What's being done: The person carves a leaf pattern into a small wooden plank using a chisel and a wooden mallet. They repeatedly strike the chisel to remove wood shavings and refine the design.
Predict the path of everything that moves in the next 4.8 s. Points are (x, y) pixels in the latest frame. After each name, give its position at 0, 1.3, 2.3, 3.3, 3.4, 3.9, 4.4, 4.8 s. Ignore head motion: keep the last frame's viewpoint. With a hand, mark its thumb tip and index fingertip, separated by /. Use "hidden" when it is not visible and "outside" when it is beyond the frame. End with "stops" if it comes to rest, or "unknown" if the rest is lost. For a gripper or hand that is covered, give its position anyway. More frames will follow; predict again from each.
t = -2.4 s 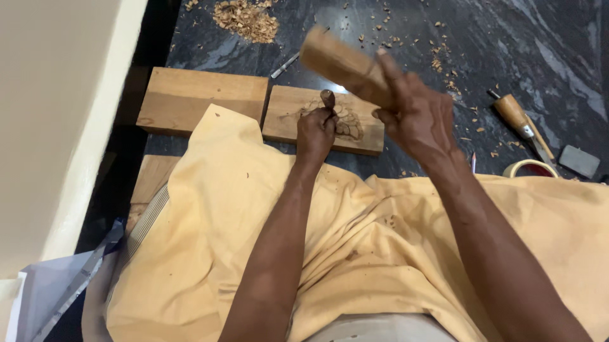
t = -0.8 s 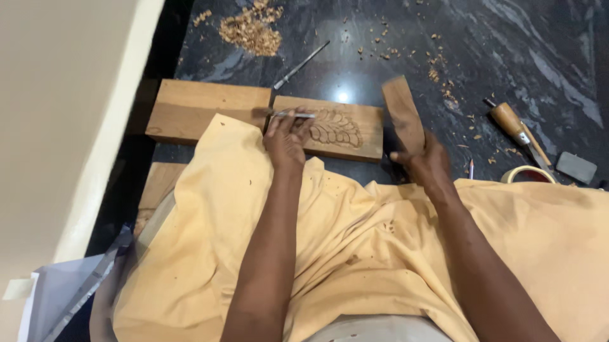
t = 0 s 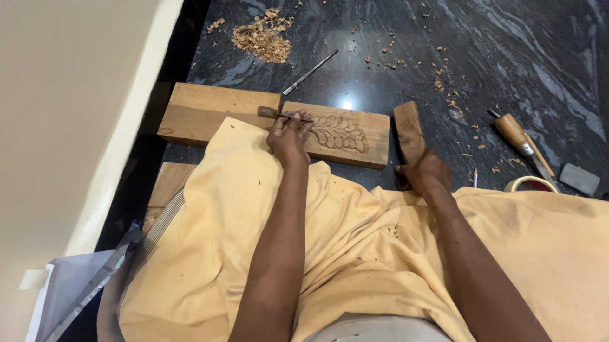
wooden block mallet: (410, 141) (399, 141) (399, 141) (399, 141) (399, 141) (396, 133) (392, 132) (392, 107)
small wooden-handled chisel: (284, 116) (363, 132) (406, 150) (366, 126) (360, 126) (327, 93) (327, 104) (328, 107)
left hand: (297, 115)/(296, 114) (352, 134)/(362, 129) (323, 167)/(321, 104) (356, 136)/(363, 132) (354, 137)/(361, 137) (324, 110)/(329, 109) (323, 122)/(326, 120) (322, 124)/(327, 121)
right hand: (395, 169)/(422, 158) (399, 138)/(411, 117) (389, 167)/(401, 161) (372, 123)/(374, 98) (364, 120)/(360, 93) (408, 172)/(433, 147) (407, 168)/(410, 159) (409, 156)/(412, 142)

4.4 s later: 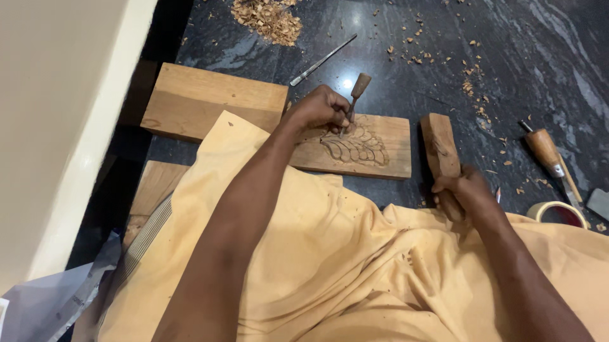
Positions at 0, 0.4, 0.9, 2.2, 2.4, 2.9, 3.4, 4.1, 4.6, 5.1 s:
wooden block mallet: (442, 160) (457, 139) (456, 60) (461, 86) (446, 66) (441, 85) (464, 114) (446, 84) (453, 117) (453, 126)
small wooden-handled chisel: (353, 104) (353, 107) (356, 109) (358, 110) (359, 111) (361, 118) (361, 113) (366, 119) (358, 113) (364, 116)
left hand: (346, 124)/(350, 121) (345, 126)/(351, 124) (346, 128)/(353, 127) (348, 129)/(354, 127) (348, 130)/(354, 129) (350, 133)/(355, 132) (352, 133)/(358, 129) (350, 137)/(359, 135) (348, 135)/(356, 130) (352, 136)/(359, 134)
right hand: (438, 185)/(440, 173) (446, 177)/(451, 160) (449, 87)/(473, 57) (440, 133)/(479, 90) (427, 119)/(458, 70) (430, 132)/(462, 91) (440, 153)/(473, 122) (428, 130)/(457, 92) (436, 161)/(476, 122) (436, 164)/(469, 128)

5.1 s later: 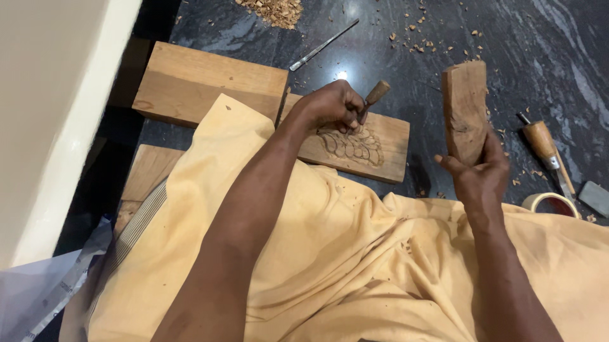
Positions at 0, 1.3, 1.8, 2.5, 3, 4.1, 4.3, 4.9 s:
wooden block mallet: (465, 118) (468, 118) (463, 112) (425, 120) (452, 152) (444, 126) (444, 126) (466, 111)
small wooden-handled chisel: (367, 105) (354, 98) (364, 111) (363, 117) (347, 82) (354, 67) (367, 83) (376, 93)
leaf-carved wooden plank: (345, 142) (345, 142) (345, 142) (345, 142) (345, 142) (353, 127) (346, 124) (346, 124)
left hand: (354, 126)/(361, 124) (349, 120)/(351, 120) (350, 129)/(357, 128) (349, 133)/(356, 134) (354, 101)/(356, 94) (358, 89)/(362, 84) (363, 102)/(368, 99) (365, 112)/(370, 112)
right hand: (438, 157)/(473, 121) (438, 157)/(476, 123) (428, 152)/(470, 115) (410, 157)/(445, 115) (432, 184)/(459, 149) (404, 145)/(410, 111) (424, 170)/(458, 130) (443, 163)/(455, 143)

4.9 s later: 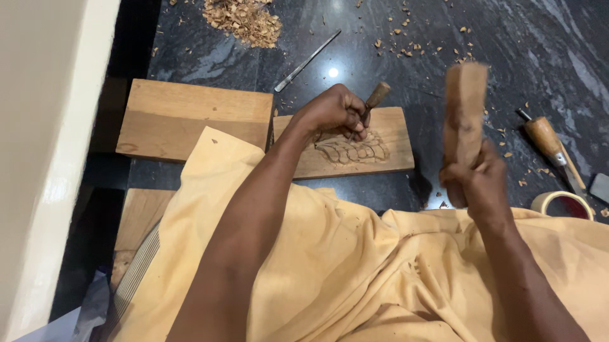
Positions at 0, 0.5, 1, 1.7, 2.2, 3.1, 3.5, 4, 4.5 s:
wooden block mallet: (464, 131) (476, 77) (467, 55) (432, 66) (453, 123) (448, 81) (432, 102) (452, 123) (466, 108)
small wooden-handled chisel: (368, 107) (366, 108) (366, 107) (367, 112) (361, 109) (370, 117) (367, 124) (355, 107) (365, 124)
left hand: (360, 127)/(365, 126) (357, 128)/(364, 127) (358, 127)/(363, 126) (356, 134)/(364, 132) (355, 127)/(360, 126) (359, 136)/(364, 135) (356, 142)/(361, 142) (350, 127)/(357, 123) (352, 142)/(360, 141)
right hand: (446, 172)/(455, 150) (454, 135)/(481, 93) (443, 92)/(474, 55) (427, 123)/(444, 66) (437, 164)/(471, 122) (443, 112)/(453, 84) (419, 146)/(449, 100) (433, 162)/(468, 118) (435, 150)/(476, 108)

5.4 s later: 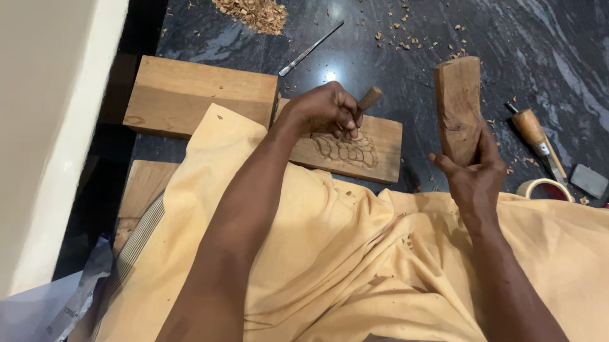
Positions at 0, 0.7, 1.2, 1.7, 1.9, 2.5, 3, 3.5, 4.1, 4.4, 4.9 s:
wooden block mallet: (460, 116) (424, 121) (428, 142) (437, 151) (437, 151) (437, 151) (437, 151) (433, 133) (435, 145) (434, 147) (436, 151)
small wooden-handled chisel: (361, 109) (360, 113) (310, 55) (268, 84) (274, 87) (277, 92) (277, 90) (279, 98) (310, 108) (310, 109) (315, 105)
leaf-carved wooden plank: (337, 143) (337, 143) (337, 143) (337, 143) (337, 143) (337, 143) (346, 143) (356, 141) (374, 151) stops
left hand: (351, 125)/(357, 124) (349, 125)/(357, 124) (315, 66)/(319, 60) (283, 87)/(277, 77) (289, 87)/(284, 83) (290, 95)/(289, 92) (290, 96)/(289, 96) (298, 101)/(295, 96) (324, 111)/(324, 104) (323, 114)/(323, 106) (328, 109)/(329, 101)
right hand: (432, 156)/(472, 116) (411, 160)/(448, 118) (416, 171)/(441, 154) (365, 156)/(387, 125) (349, 178)/(354, 139) (376, 155)/(388, 121) (361, 174)/(393, 125) (401, 146)/(436, 109) (419, 161)/(421, 161) (418, 164)/(420, 159) (419, 167)/(420, 160)

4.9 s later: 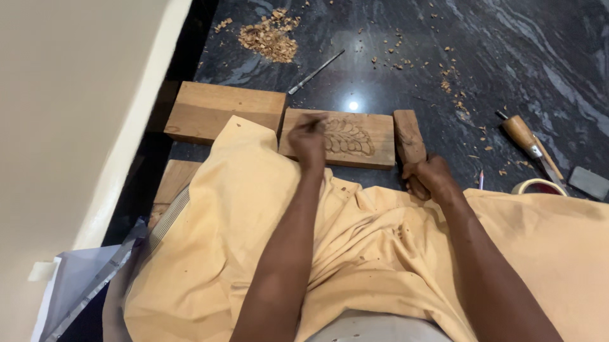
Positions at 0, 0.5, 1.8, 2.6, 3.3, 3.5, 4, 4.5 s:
wooden block mallet: (410, 150) (413, 142) (404, 108) (355, 115) (344, 124) (358, 112) (371, 88) (378, 91)
small wooden-handled chisel: (312, 121) (306, 128) (308, 132) (316, 131) (317, 130) (317, 130) (318, 130) (310, 131)
left hand: (323, 123)/(323, 117) (321, 130)/(320, 126) (321, 130)/(319, 128) (329, 132)/(328, 130) (332, 134)/(329, 130) (328, 132)/(328, 130) stops
right hand: (406, 171)/(408, 166) (407, 161)/(408, 162) (398, 154)/(430, 103) (373, 155)/(379, 100) (374, 148)/(365, 101) (374, 155)/(381, 101) (384, 135)/(406, 78) (395, 135)/(410, 79)

